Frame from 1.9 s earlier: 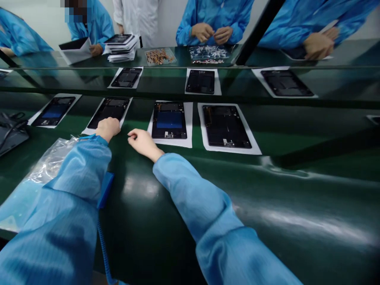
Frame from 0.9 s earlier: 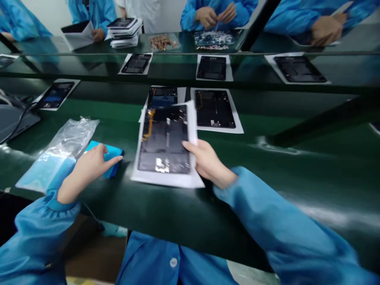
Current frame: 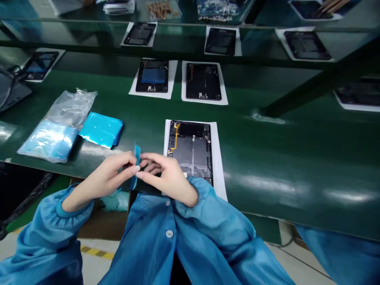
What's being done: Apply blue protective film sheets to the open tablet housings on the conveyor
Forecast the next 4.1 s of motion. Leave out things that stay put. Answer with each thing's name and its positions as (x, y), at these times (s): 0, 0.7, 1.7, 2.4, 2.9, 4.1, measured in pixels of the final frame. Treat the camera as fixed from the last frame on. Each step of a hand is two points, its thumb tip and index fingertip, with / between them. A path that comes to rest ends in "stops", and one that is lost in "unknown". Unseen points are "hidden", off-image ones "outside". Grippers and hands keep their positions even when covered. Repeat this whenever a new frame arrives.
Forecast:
black open tablet housing on white sheet: (190, 154) (190, 154) (190, 154) (193, 149) (196, 148) (196, 151)
translucent blue film sheet: (136, 166) (128, 136) (161, 153) (200, 145) (199, 152) (198, 152)
left hand: (139, 169)/(133, 176) (116, 133)/(109, 140) (165, 170)/(173, 163) (173, 164)/(171, 161) (173, 173)/(172, 172) (174, 172)/(174, 171)
right hand: (133, 171)/(134, 158) (170, 167)/(168, 166) (172, 165)/(161, 158) (210, 143)/(218, 149) (208, 149)/(214, 153) (207, 150)/(213, 153)

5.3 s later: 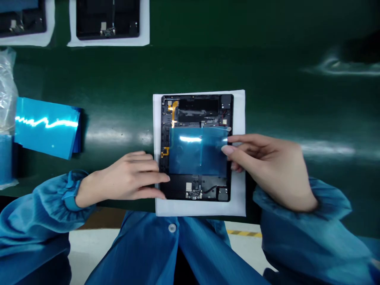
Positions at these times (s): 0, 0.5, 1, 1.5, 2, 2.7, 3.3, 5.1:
black open tablet housing on white sheet: (197, 148) (197, 148) (197, 148) (197, 148) (197, 148) (190, 152) (182, 168) hidden
translucent blue film sheet: (199, 151) (198, 158) (190, 158) (192, 158) (192, 158) (191, 153) (181, 165) hidden
left hand: (166, 195)/(168, 178) (197, 153)/(215, 151) (164, 178)/(167, 115) (164, 177)/(166, 113) (161, 182)/(165, 112) (186, 99)/(185, 96) (186, 109)/(179, 106) (77, 134)/(57, 131)
right hand: (220, 148)/(223, 142) (241, 165)/(236, 159) (174, 167)/(171, 145) (174, 195)/(173, 176) (214, 185)/(205, 172) (230, 162)/(230, 154) (213, 162)/(218, 152) unknown

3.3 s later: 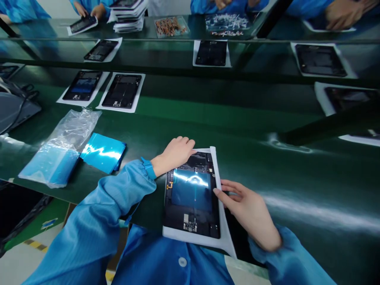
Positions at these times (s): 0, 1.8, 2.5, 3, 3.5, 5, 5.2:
black open tablet housing on white sheet: (192, 192) (158, 110) (158, 110) (158, 110) (158, 110) hidden hidden
black open tablet housing on white sheet: (122, 91) hidden (195, 186) (195, 186) (195, 186) (200, 177) (201, 175)
translucent blue film sheet: (192, 188) (158, 111) (158, 111) (158, 111) (158, 111) hidden hidden
translucent blue film sheet: hidden (105, 151) (137, 185) (134, 159) (125, 161) (206, 182) (208, 182)
left hand: (194, 151)/(190, 148) (123, 155)/(110, 152) (132, 184)/(126, 187) (117, 154)/(110, 162) (118, 168)/(112, 177) (177, 189)/(177, 188) (178, 190)/(178, 189)

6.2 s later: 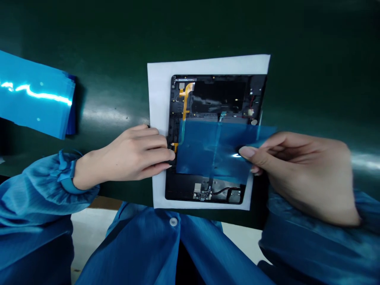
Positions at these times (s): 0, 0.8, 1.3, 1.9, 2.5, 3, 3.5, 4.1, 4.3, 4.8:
black open tablet housing on white sheet: (213, 139) (212, 141) (213, 141) (213, 141) (212, 141) (210, 142) (210, 143) (208, 144) (208, 144) (203, 147)
left hand: (170, 164)/(171, 160) (172, 171)/(169, 160) (172, 171)/(169, 159) (172, 171)/(169, 159) (172, 171)/(169, 160) (172, 172)/(169, 160) (172, 171)/(169, 160) (170, 172)/(168, 160) (171, 172)/(168, 161) (173, 168)/(177, 152)
right hand: (235, 146)/(249, 155) (237, 148)/(251, 156) (237, 149)/(251, 155) (237, 149)/(250, 156) (236, 148)/(250, 156) (236, 149)/(250, 157) (234, 151)/(249, 156) (231, 149)/(244, 154) (228, 150)/(243, 154) (230, 145)/(242, 136)

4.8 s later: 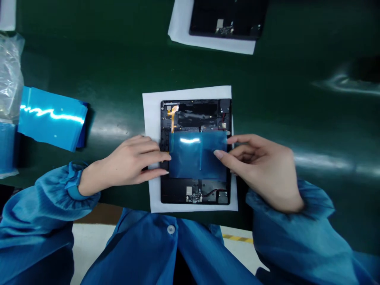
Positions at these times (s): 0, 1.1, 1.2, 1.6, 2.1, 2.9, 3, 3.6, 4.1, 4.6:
black open tablet housing on white sheet: (196, 152) (196, 152) (196, 152) (196, 152) (196, 152) (189, 156) (189, 156) outside outside outside
black open tablet housing on white sheet: (229, 16) (229, 16) (229, 16) (229, 16) (229, 16) (229, 16) (229, 16) outside outside (155, 132)
translucent blue film sheet: (199, 155) (191, 160) (191, 160) (191, 160) (191, 160) (191, 162) (191, 162) outside hidden hidden
left hand: (167, 173)/(170, 159) (163, 177)/(168, 120) (163, 178)/(168, 119) (162, 180)/(167, 118) (161, 179)/(166, 115) (189, 95)/(188, 91) (189, 95)/(187, 93) (107, 12)/(88, 5) outside (108, 146)/(102, 146)
right hand: (212, 152)/(222, 145) (172, 188)/(169, 162) (176, 179)/(174, 157) (191, 181)/(187, 163) (210, 164)/(203, 150) (220, 166)/(227, 153) (221, 166)/(228, 152) outside/(272, 34) (201, 18)/(199, 36) (184, 149)/(179, 145)

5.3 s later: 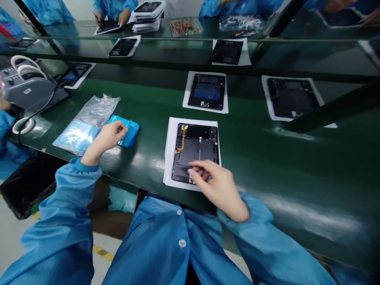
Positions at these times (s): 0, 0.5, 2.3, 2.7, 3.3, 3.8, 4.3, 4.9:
black open tablet housing on white sheet: (197, 154) (197, 154) (197, 154) (197, 154) (197, 154) (201, 154) (207, 153) (207, 152)
translucent blue film sheet: (122, 130) (124, 130) (162, 131) (178, 135) (188, 157) (205, 150) (213, 160) (213, 162)
left hand: (126, 130)/(125, 133) (127, 130)/(125, 125) (151, 131)/(143, 129) (163, 142)/(158, 143) (175, 152)/(175, 150) (177, 165)/(178, 166) (184, 174)/(180, 171) (185, 173)/(181, 173)
right hand: (191, 169)/(189, 165) (158, 172)/(155, 168) unknown

